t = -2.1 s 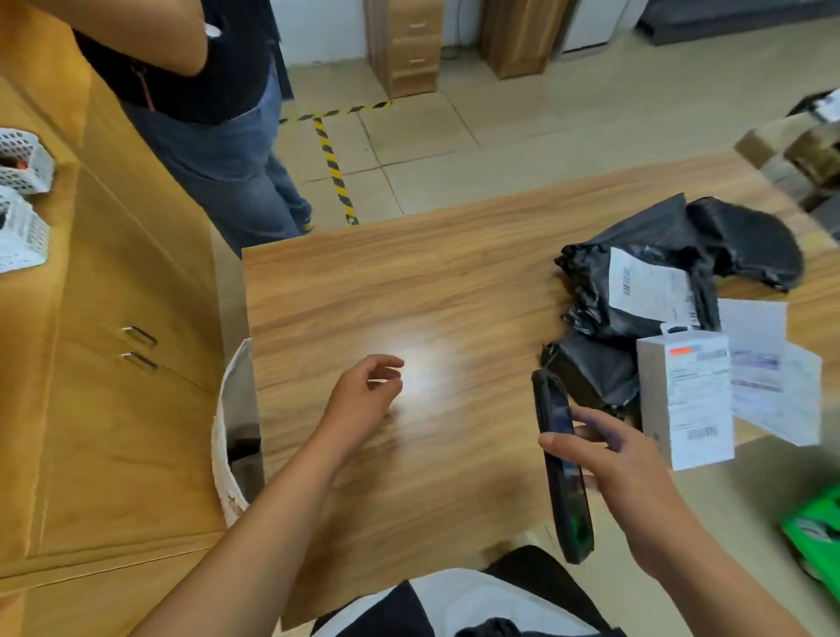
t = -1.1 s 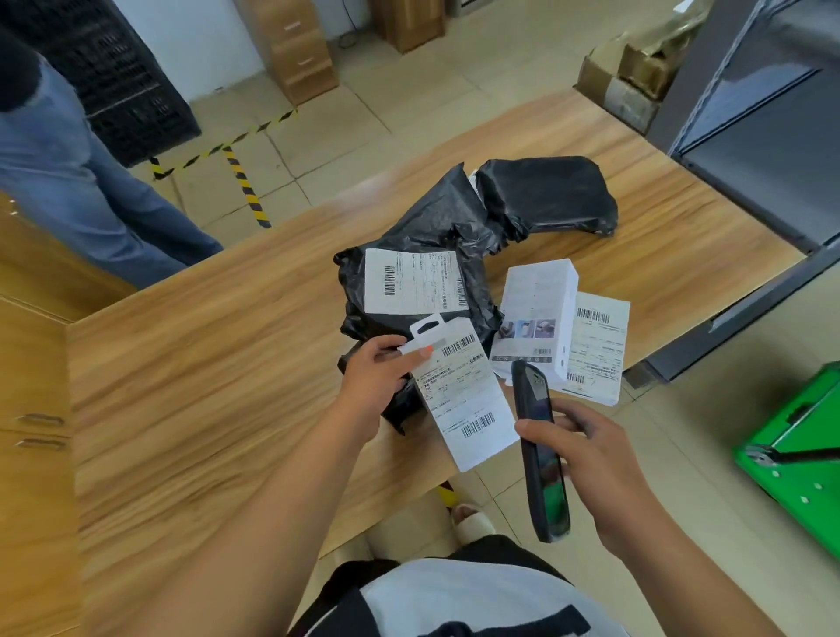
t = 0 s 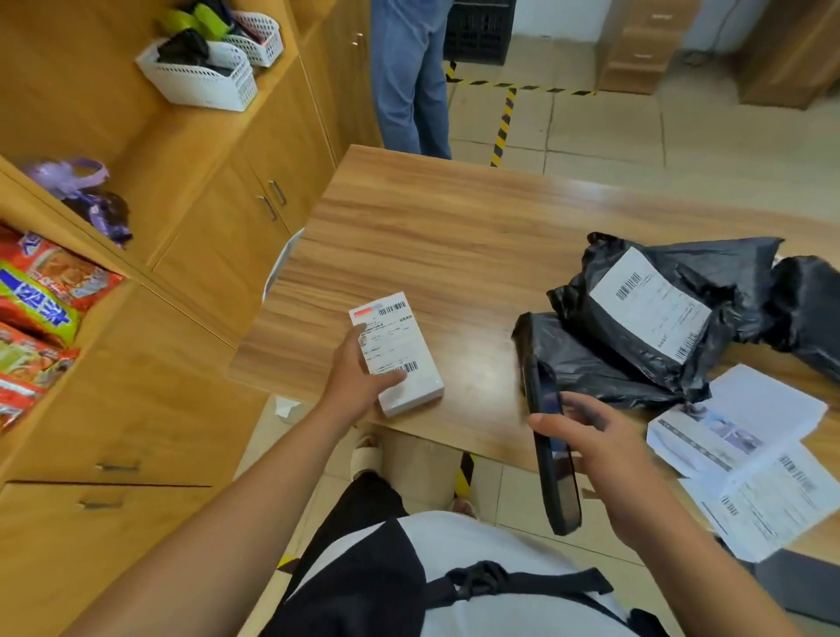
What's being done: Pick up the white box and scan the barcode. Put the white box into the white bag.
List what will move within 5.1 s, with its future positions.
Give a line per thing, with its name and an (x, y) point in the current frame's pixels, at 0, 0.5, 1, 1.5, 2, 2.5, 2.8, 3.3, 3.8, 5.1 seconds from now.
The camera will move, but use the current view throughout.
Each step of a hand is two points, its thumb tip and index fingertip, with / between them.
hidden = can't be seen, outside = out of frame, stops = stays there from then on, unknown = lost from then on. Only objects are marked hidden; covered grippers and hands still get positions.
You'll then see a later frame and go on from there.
black handheld barcode scanner: (553, 447) (558, 427) (544, 416) (558, 412) (465, 343) (357, 265) (294, 254) (296, 286) (301, 293) (642, 568)
white box with orange logo and hang tab: (396, 353) (398, 351) (400, 350) (392, 347) (381, 326) (302, 265) (251, 223) (271, 244) hidden hidden
left hand: (402, 378)/(368, 329) (400, 402)/(376, 354) (394, 404)/(377, 351) (354, 392)/(369, 342) (360, 364)/(349, 306) (286, 293)/(286, 259) (239, 241)/(240, 229) (261, 252)/(264, 248) (265, 264)/(271, 256) (598, 287)/(590, 283)
right hand: (532, 421)/(543, 387) (506, 427)/(530, 395) (488, 422)/(531, 399) (505, 412)/(543, 394) (435, 320)/(456, 310) (336, 246)/(357, 243) (278, 231)/(302, 237) (285, 264)/(309, 264) (294, 267)/(322, 269) (656, 536)/(650, 529)

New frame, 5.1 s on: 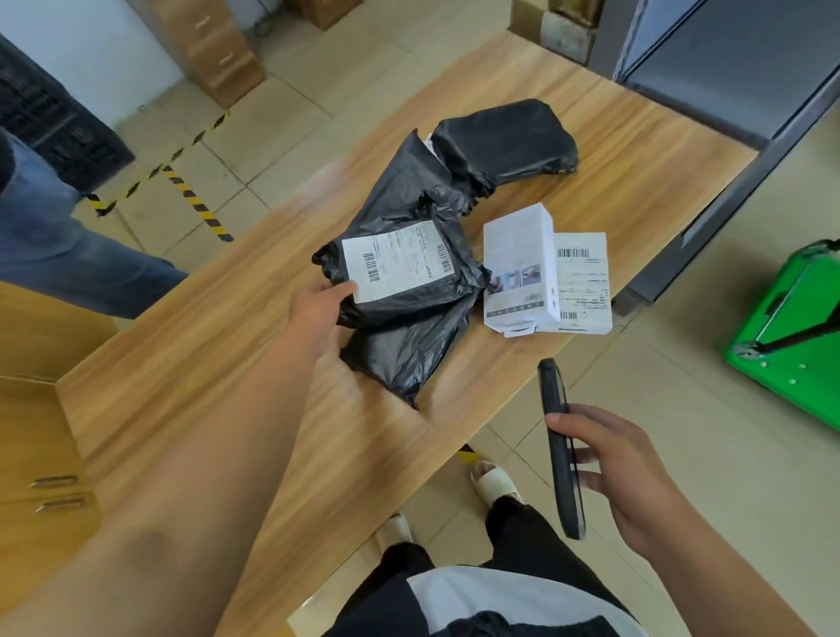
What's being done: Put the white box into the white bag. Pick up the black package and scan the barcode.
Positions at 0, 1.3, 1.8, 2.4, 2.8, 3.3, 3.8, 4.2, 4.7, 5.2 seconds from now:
black handheld barcode scanner: (562, 449) (388, 463) (438, 431) (445, 401) (451, 418) (413, 440) (228, 502) (182, 546) (167, 570) (189, 590)
black package with white shipping label: (398, 268) (234, 506) (291, 466) (332, 436) (332, 441) (298, 452) (223, 500) (188, 508) (159, 530) (18, 586)
left hand: (356, 284)/(348, 287) (289, 539)/(285, 517) (323, 490)/(285, 446) (371, 447)/(326, 416) (370, 456)/(322, 422) (289, 501)/(292, 444) (259, 515)/(217, 484) (224, 543)/(187, 504) (176, 567)/(149, 530) (2, 611)/(41, 585)
right hand: (546, 419)/(541, 416) (351, 463)/(357, 449) (393, 434)/(400, 405) (415, 442)/(428, 391) (424, 459)/(426, 407) (365, 483)/(388, 427) (184, 505)/(219, 493) (147, 542)/(170, 535) (132, 563)/(159, 550) (161, 574)/(181, 562)

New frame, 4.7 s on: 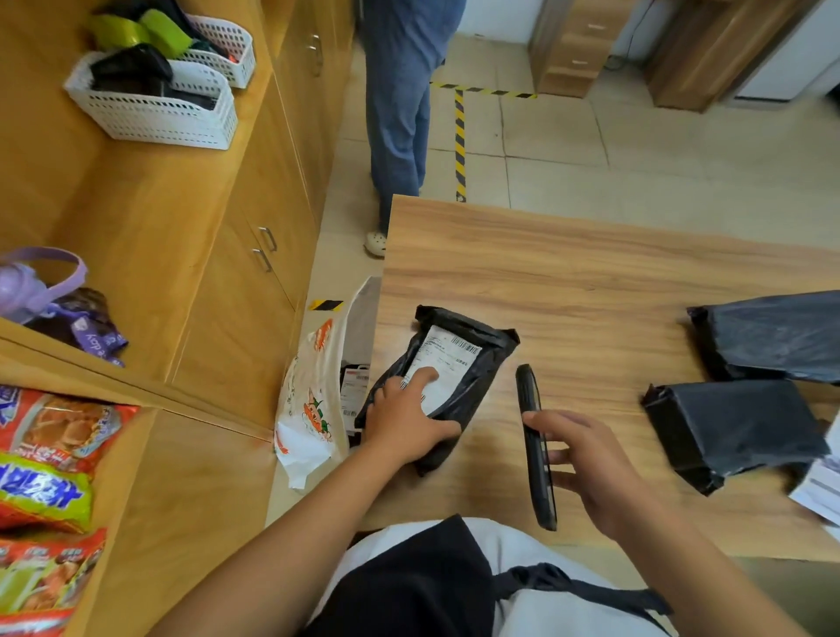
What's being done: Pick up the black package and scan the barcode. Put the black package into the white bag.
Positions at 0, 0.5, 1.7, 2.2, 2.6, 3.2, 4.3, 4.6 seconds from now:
black handheld barcode scanner: (537, 447) (532, 474) (546, 491) (541, 489) (530, 483) (521, 478) (517, 484) (532, 493)
black package with white shipping label: (438, 381) (319, 313) (353, 335) (292, 386) stops
white woven bag: (325, 387) (325, 387) (325, 387) (307, 371) (315, 364) (283, 359) (286, 372) (304, 378)
left hand: (458, 427)/(439, 376) (322, 332)/(335, 335) (368, 363)/(369, 354) (302, 420)/(275, 400) (310, 435)/(309, 426) (271, 475)/(269, 490) (316, 430)/(314, 443) (335, 447)/(331, 445)
right hand: (522, 417)/(517, 420) (521, 442)/(516, 442) (533, 463)/(531, 465) (531, 461)/(526, 463) (519, 457)/(517, 458) (511, 453)/(505, 454) (507, 459)/(501, 460) (522, 466)/(516, 465)

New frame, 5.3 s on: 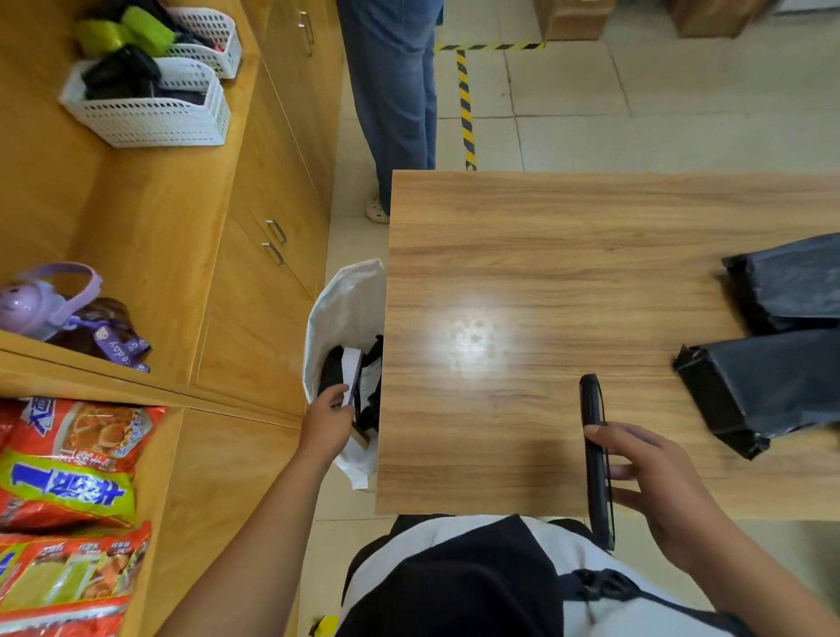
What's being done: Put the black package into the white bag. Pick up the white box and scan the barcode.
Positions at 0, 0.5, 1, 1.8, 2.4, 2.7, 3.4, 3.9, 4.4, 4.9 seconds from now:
black handheld barcode scanner: (597, 462) (718, 475) outside outside outside outside outside outside outside outside
white box with product pictures and hang tab: outside outside outside outside (713, 360) (597, 400) (581, 416) (586, 422) (604, 425) (601, 426)
left hand: (347, 407)/(347, 386) (473, 330)/(485, 310) (778, 411)/(775, 382) outside (798, 413)/(748, 394) (630, 438)/(623, 439) (589, 436)/(584, 435) (595, 393)/(583, 361) (597, 385)/(604, 364) (599, 381)/(601, 353)
right hand: (583, 432)/(577, 429) (715, 438)/(700, 431) outside outside outside outside outside outside/(824, 459) (781, 598)/(803, 557) (736, 629)/(770, 606)

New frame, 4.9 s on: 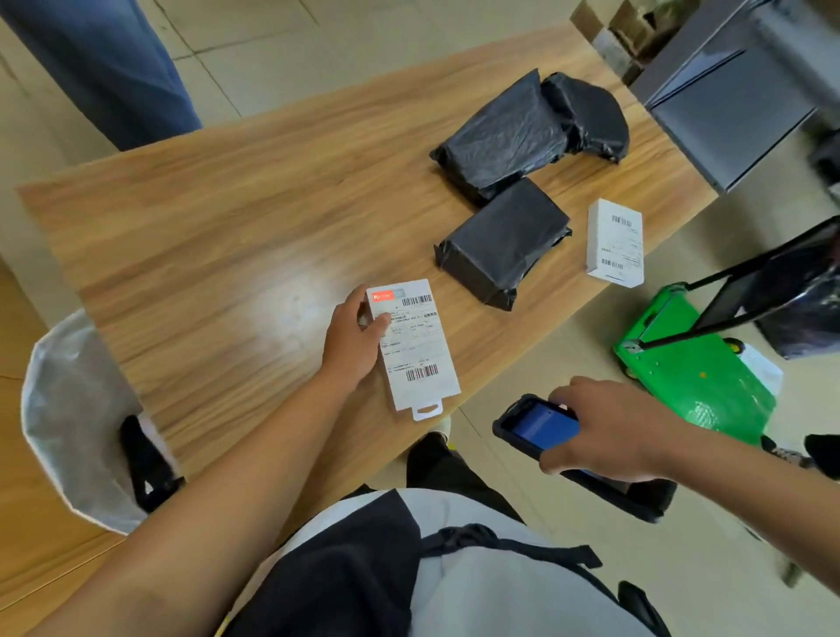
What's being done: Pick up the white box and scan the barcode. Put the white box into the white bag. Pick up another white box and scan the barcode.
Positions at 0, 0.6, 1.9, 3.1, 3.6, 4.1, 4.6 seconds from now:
black handheld barcode scanner: (584, 460) (505, 425) (373, 394) (687, 341) (718, 356) (690, 298) (593, 286)
white box with product pictures and hang tab: (413, 344) (373, 374) (56, 449) hidden hidden hidden hidden
white box with barcode label: (616, 243) (616, 243) (616, 243) (616, 243) (615, 237) (598, 238) (426, 354)
left hand: (384, 314)/(375, 288) (393, 373)/(363, 322) (120, 436)/(34, 430) (623, 277)/(604, 257) (644, 275)/(602, 228) (633, 275)/(583, 222) (471, 395)/(399, 369)
right hand: (531, 459)/(548, 418) (466, 414)/(476, 394) (336, 396)/(342, 350) (684, 319)/(672, 317) (714, 335)/(707, 334) (688, 277)/(675, 276) (582, 276)/(567, 267)

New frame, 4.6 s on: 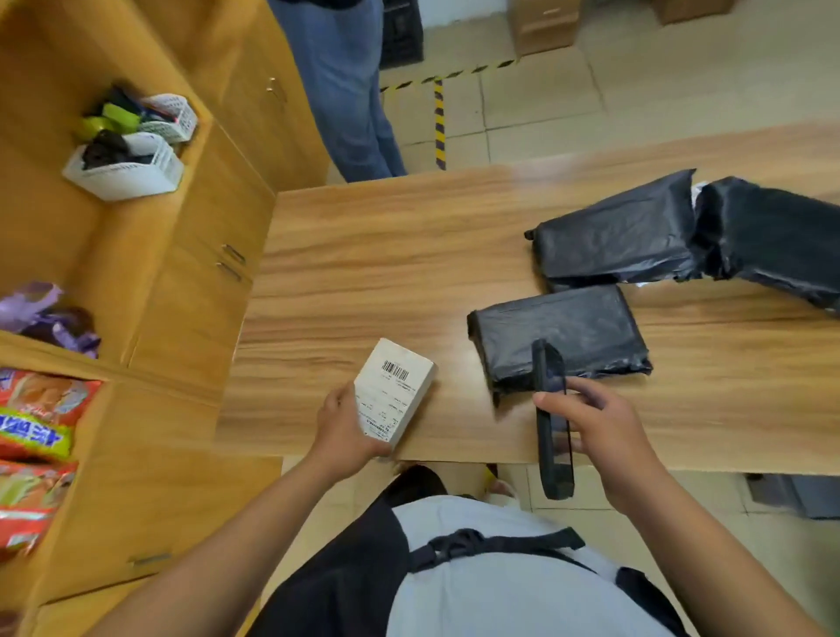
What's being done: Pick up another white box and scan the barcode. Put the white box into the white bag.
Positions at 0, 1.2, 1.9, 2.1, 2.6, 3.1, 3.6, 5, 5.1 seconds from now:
black handheld barcode scanner: (553, 419) (462, 415) (399, 414) (384, 423) (358, 431) (364, 440) (323, 404) (366, 437) (386, 465)
white box with barcode label: (391, 393) (375, 365) (382, 368) (383, 369) (371, 390) (364, 385) (259, 330) hidden hidden
left hand: (394, 450)/(360, 389) (348, 378)/(323, 346) (344, 366)/(353, 332) (346, 365)/(357, 330) (346, 359)/(382, 333) (335, 420)/(357, 360) (258, 351)/(247, 312) (340, 329)/(347, 319) (376, 335)/(386, 326)
right hand: (532, 397)/(540, 384) (434, 397)/(461, 379) (350, 415)/(409, 402) (334, 422)/(397, 414) (318, 414)/(376, 406) (354, 405)/(384, 395) (308, 385)/(340, 366) (338, 413)/(404, 396) (364, 437)/(427, 423)

